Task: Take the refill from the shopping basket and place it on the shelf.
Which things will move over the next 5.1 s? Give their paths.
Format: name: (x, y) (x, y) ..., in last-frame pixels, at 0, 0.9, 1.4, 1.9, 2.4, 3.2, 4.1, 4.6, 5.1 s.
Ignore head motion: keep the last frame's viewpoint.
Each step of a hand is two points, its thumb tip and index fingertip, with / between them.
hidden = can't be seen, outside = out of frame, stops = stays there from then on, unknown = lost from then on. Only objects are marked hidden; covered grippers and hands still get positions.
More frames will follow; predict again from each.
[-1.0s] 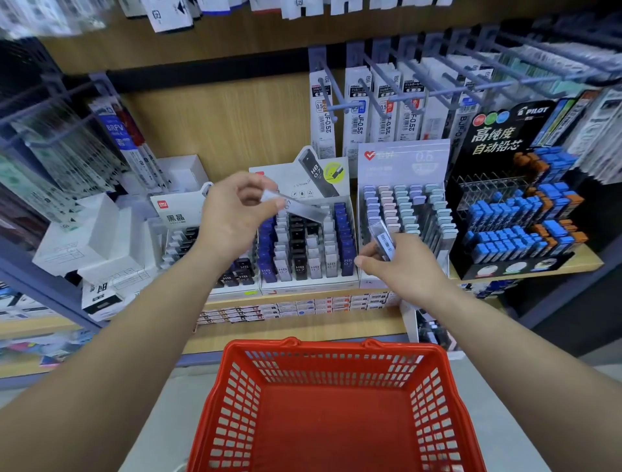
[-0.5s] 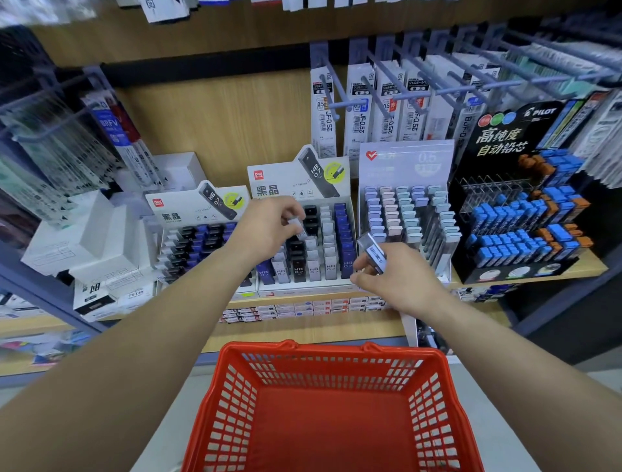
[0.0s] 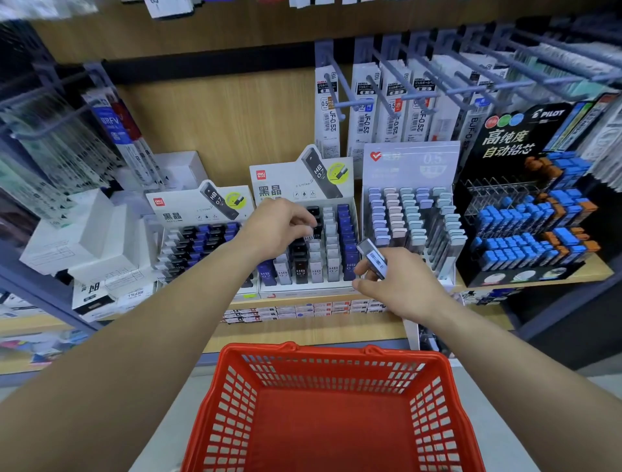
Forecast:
light blue lead refill case: (375, 260) (347, 280) (325, 269) (327, 304) (375, 296) (430, 217) (426, 225) hidden hidden
lavender lead refill case: hidden hidden (383, 254) (376, 270) (456, 259) (513, 275) (501, 269) (479, 302) (364, 287)
left hand: (309, 228)/(313, 223) (343, 270)/(341, 262) (290, 266)/(287, 270) (338, 294)/(336, 302) (377, 263)/(375, 242) (430, 205)/(430, 194) (432, 202)/(432, 200) (403, 269)/(412, 265) (329, 309)/(331, 310)
right hand: (354, 281)/(359, 277) (322, 304)/(333, 301) (354, 242)/(363, 272) (347, 270)/(341, 276) (426, 264)/(427, 284) (494, 259)/(493, 281) (478, 262)/(481, 282) (456, 239)/(454, 256) (376, 252)/(374, 248)

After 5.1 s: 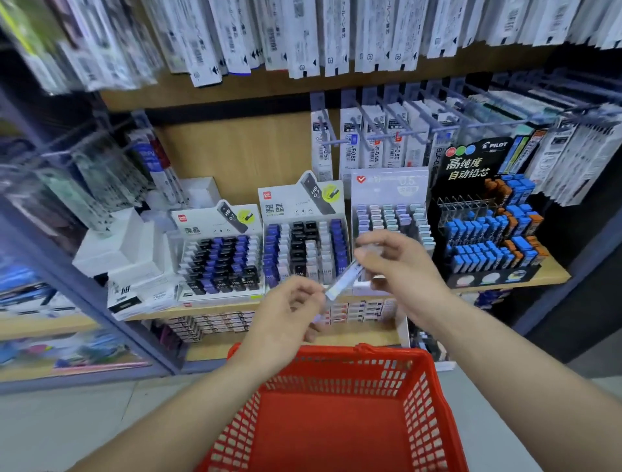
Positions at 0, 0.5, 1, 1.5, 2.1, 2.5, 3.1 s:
lavender lead refill case: (347, 277) (360, 253) (409, 226) (406, 232) (407, 233) (406, 239) (406, 245)
left hand: (320, 295)/(322, 296) (349, 228)/(344, 218) (410, 213)/(408, 203) (408, 220)/(406, 212) (409, 220)/(407, 215) (406, 228)/(406, 222) (408, 222)/(409, 225)
right hand: (356, 250)/(355, 247) (379, 284)/(384, 288) (440, 276)/(443, 273) (431, 280)/(434, 273) (428, 281)/(430, 275) (426, 282)/(428, 275) (417, 285)/(419, 277)

